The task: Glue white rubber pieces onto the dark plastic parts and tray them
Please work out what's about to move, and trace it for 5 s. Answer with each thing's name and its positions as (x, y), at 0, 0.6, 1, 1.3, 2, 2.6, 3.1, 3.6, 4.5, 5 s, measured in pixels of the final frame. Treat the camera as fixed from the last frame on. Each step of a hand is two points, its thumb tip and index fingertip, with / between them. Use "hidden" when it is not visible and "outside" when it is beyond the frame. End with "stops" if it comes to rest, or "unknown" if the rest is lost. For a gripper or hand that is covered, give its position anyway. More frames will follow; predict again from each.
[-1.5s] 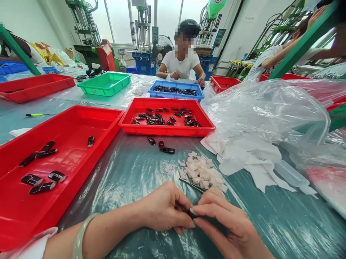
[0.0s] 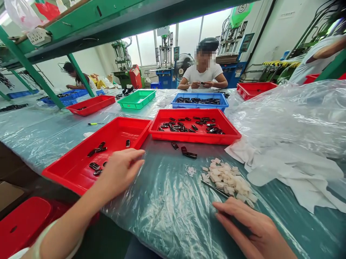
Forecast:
dark plastic part: (175, 145) (175, 145) (175, 145) (175, 145) (175, 145) (175, 149) (212, 202) (221, 203) (214, 195) (218, 195)
right hand: (222, 213)/(214, 209) (227, 218)/(217, 217) (225, 217)/(216, 215) (225, 223)/(215, 213) (221, 220)/(213, 210) (227, 215)/(217, 213) (231, 209)/(217, 191) (218, 211)/(220, 216) (272, 181)/(294, 164) (251, 173)/(252, 164)

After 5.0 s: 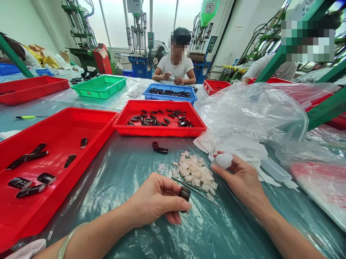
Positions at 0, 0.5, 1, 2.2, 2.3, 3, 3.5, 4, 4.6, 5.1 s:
dark plastic part: (185, 194) (191, 206) (193, 210) (192, 210) (192, 210) (193, 211) (195, 215) (193, 211) stops
translucent glue bottle: (223, 160) (213, 187) (210, 192) (212, 194) (212, 195) (212, 196) stops
left hand: (196, 206)/(189, 205) (199, 220)/(194, 221) (202, 225)/(194, 228) (200, 226)/(192, 227) (200, 226)/(193, 227) (204, 226)/(193, 228) (206, 229)/(191, 232) (204, 226)/(192, 228) stops
right hand: (213, 163)/(214, 154) (225, 181)/(206, 172) (220, 186)/(200, 181) (221, 190)/(201, 185) (220, 190)/(201, 186) (219, 190)/(201, 187) (219, 190)/(199, 186) (219, 193)/(201, 189) (220, 191)/(202, 189) (221, 187)/(201, 188)

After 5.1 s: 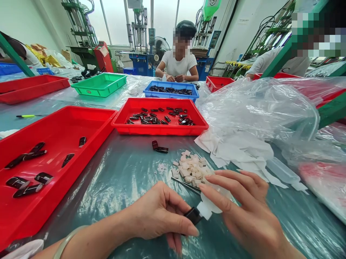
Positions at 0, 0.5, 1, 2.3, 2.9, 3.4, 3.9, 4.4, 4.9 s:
dark plastic part: (192, 217) (191, 221) (187, 208) (184, 208) (177, 205) (187, 212) (185, 211) stops
translucent glue bottle: (214, 201) (221, 180) (233, 162) (226, 163) stops
small white rubber piece: hidden hidden hidden (188, 179) (187, 204) (190, 207) (190, 210) (190, 211) (190, 213)
left hand: (202, 233)/(193, 234) (201, 240)/(204, 221) (197, 229)/(193, 225) (191, 217)/(192, 215) (191, 214)/(193, 223) (201, 199)/(198, 216) (195, 204)/(195, 223) (196, 207)/(197, 220) (191, 229)/(190, 229)
right hand: (223, 189)/(202, 190) (220, 178)/(211, 162) (219, 165)/(224, 151) (196, 181)/(189, 180) (197, 205)/(186, 206) (195, 208)/(184, 213) (187, 207)/(187, 221) (186, 201)/(186, 206) (162, 171)/(160, 178)

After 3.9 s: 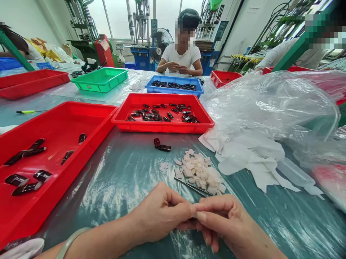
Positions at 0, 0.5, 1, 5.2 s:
left hand: (200, 210)/(200, 229) (202, 213)/(202, 226) (195, 235)/(194, 234) (190, 225)/(201, 234)
right hand: (191, 213)/(191, 227) (191, 206)/(190, 210) (164, 171)/(162, 178) (203, 220)/(191, 215)

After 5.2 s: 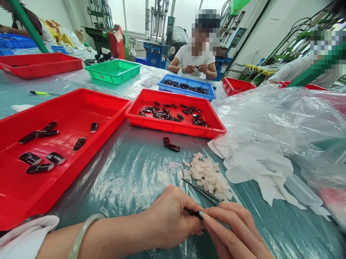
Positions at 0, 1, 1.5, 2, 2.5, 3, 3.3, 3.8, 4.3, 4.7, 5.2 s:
dark plastic part: (194, 214) (133, 169) (75, 146) (34, 169) stops
dark plastic part: (167, 142) (167, 142) (167, 142) (173, 152) (182, 166) (194, 191) (201, 202) (211, 217) (215, 223) stops
translucent glue bottle: (242, 173) (242, 173) (242, 173) (242, 173) (242, 173) (242, 172) (243, 172) (235, 198) (232, 204) (231, 206) (233, 208)
small white rubber piece: (202, 214) (133, 173) hidden hidden hidden hidden hidden hidden hidden hidden hidden
left hand: (200, 227)/(210, 236) (128, 177)/(138, 178) (76, 149)/(84, 144) (175, 149)/(175, 144) (189, 160)/(185, 157) (202, 178)/(198, 185) (213, 207)/(208, 206) (215, 233)/(220, 231) (217, 241)/(222, 242) (217, 242)/(218, 241) (216, 242)/(217, 241)

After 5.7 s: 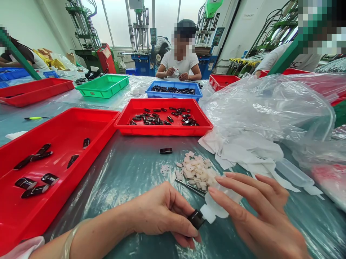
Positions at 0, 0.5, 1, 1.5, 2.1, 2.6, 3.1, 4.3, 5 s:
dark plastic part: (196, 219) (197, 220) (197, 220) (198, 222) (197, 221) (198, 224) (198, 223) (189, 198) (190, 208)
translucent glue bottle: (221, 202) (219, 201) (220, 202) (219, 203) (219, 203) (218, 202) (219, 201) (240, 161) (237, 163)
left hand: (201, 234)/(206, 234) (201, 236)/(206, 238) (201, 236)/(204, 236) (202, 242)/(204, 240) (200, 239)/(204, 238) (203, 244)/(203, 244) (203, 241)/(204, 242) (201, 214)/(201, 204) (196, 219)/(204, 209)
right hand: (235, 194)/(212, 193) (234, 195)/(209, 193) (233, 194)/(209, 193) (230, 193)/(209, 194) (232, 196)/(210, 195) (228, 197)/(208, 193) (233, 196)/(210, 194) (225, 164)/(228, 162) (222, 188)/(218, 195)

